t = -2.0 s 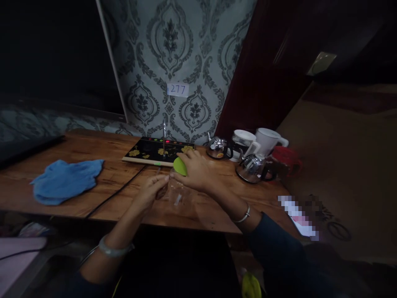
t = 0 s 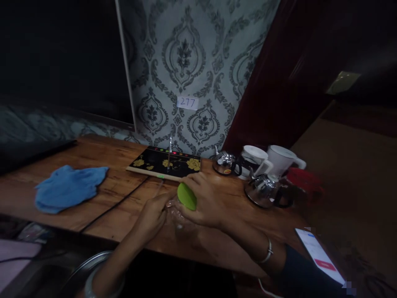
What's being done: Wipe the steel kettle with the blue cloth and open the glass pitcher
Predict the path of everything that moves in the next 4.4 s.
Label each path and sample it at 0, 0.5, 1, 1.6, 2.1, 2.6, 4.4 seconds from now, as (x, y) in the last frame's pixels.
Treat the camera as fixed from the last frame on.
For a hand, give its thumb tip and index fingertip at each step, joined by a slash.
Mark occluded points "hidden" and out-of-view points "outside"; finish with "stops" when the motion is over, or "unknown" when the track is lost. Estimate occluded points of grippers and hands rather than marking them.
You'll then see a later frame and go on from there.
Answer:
clear glass pitcher: (187, 221) (185, 223) (185, 224) (188, 217) (188, 213) (187, 211) (171, 188)
green pitcher lid: (188, 196) (190, 205) (188, 201) (234, 180) (231, 201) (228, 197) (228, 197)
left hand: (168, 206)/(184, 194) (171, 206)/(185, 197) (172, 205)/(184, 195) (166, 208)/(185, 193) (164, 207)/(175, 183) (166, 205)/(171, 181) (164, 196)/(155, 175)
right hand: (176, 205)/(177, 186) (183, 223)/(172, 196) (175, 207)/(180, 183) (243, 180)/(235, 163) (239, 193)/(236, 195) (246, 196)/(247, 191) unknown

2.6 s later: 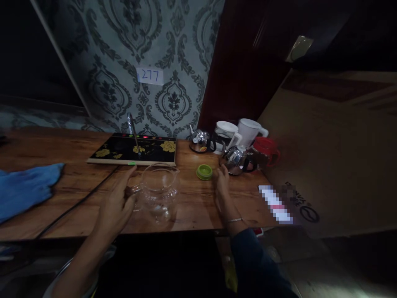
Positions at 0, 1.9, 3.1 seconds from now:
clear glass pitcher: (158, 194) (140, 175) (143, 176)
left hand: (132, 192)/(136, 167) (131, 184)/(121, 165) (119, 140)/(127, 139)

